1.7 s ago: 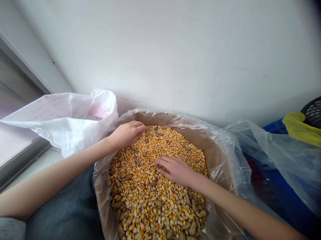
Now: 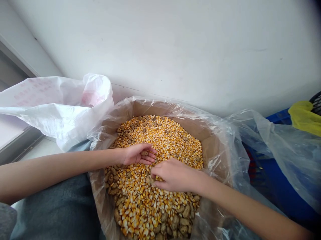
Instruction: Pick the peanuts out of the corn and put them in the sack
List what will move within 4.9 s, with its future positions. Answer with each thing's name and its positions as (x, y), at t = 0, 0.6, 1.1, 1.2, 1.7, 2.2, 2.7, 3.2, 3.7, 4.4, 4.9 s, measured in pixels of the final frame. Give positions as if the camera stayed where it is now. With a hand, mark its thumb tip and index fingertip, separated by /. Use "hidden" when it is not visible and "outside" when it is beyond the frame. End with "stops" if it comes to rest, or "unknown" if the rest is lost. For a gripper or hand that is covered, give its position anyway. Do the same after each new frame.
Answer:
right hand: (155, 181)/(157, 179) (153, 163)/(155, 160) (154, 171)/(153, 171) (154, 170)/(153, 171) (154, 159)/(151, 157) (151, 172)/(152, 169) (150, 170)/(149, 166) (152, 159)/(149, 154) (157, 165)/(156, 162) (155, 167)/(154, 167) (153, 169)/(153, 168)

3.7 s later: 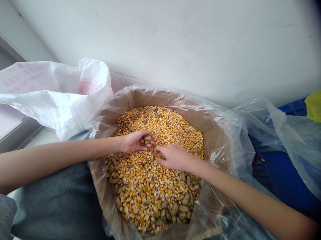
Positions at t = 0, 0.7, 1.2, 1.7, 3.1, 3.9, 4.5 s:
right hand: (158, 156)/(157, 153) (156, 158)/(154, 158) (154, 160)/(154, 158) (157, 152)/(155, 150) (149, 161)/(147, 159) (146, 167)/(146, 166) (145, 165)/(145, 161)

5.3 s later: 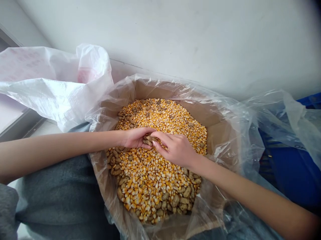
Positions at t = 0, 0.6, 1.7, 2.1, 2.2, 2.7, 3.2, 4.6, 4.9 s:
handful of peanuts in shells: (148, 141) (151, 142) (149, 143) (150, 140) (150, 140) (150, 140) (150, 140) (153, 146) (153, 145)
left hand: (156, 132)/(159, 137) (159, 133)/(161, 139) (159, 134)/(159, 140) (157, 132)/(160, 138) (157, 132)/(160, 138) (158, 132)/(161, 138) (158, 132)/(161, 139) (161, 137)/(164, 146) (161, 135)/(164, 145)
right hand: (156, 144)/(151, 137) (136, 163)/(137, 159) (153, 139)/(154, 137) (162, 135)/(160, 137) (170, 143)/(172, 146) (188, 164)/(186, 162) (189, 173)/(191, 169) (197, 157)/(198, 154) (190, 155)/(187, 152)

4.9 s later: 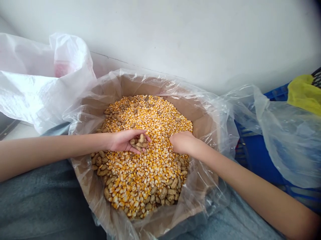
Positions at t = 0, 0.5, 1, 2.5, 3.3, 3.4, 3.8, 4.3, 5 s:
right hand: (176, 149)/(174, 146) (156, 136)/(154, 137) (161, 136)/(162, 138) (140, 140)/(138, 141) (172, 136)/(173, 137) (171, 136)/(172, 137) (170, 135)/(172, 135) (147, 140)/(143, 137) (139, 147)/(135, 142)

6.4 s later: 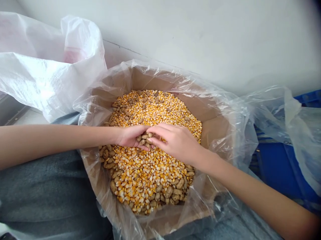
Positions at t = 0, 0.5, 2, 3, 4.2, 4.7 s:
handful of peanuts in shells: (145, 139) (143, 139) (50, 57) hidden hidden hidden
left hand: (154, 131)/(157, 137) (154, 132)/(156, 136) (13, 12)/(18, 18) (154, 135)/(152, 140) (154, 128)/(156, 140) (154, 130)/(157, 138)
right hand: (152, 138)/(149, 134) (149, 138)/(146, 135) (162, 128)/(155, 125) (140, 156)/(134, 152) (158, 163)/(157, 163) (164, 187)/(161, 189)

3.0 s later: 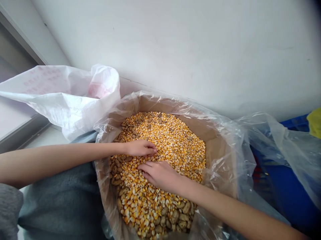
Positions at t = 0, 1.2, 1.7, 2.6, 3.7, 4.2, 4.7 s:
handful of peanuts in shells: hidden (148, 154) (148, 156) (150, 160) (152, 165) (151, 164) (150, 162)
left hand: (158, 153)/(157, 158) (158, 147)/(161, 158) (158, 149)/(161, 156) (161, 156)/(162, 164) (162, 159)/(163, 171) (161, 158)/(160, 168) (161, 157)/(161, 165)
right hand: (145, 174)/(140, 169) (162, 180)/(162, 181) (169, 209)/(166, 211) (165, 206)/(165, 204) (165, 179)/(165, 180) (166, 183)/(165, 181) (156, 232)/(160, 236)

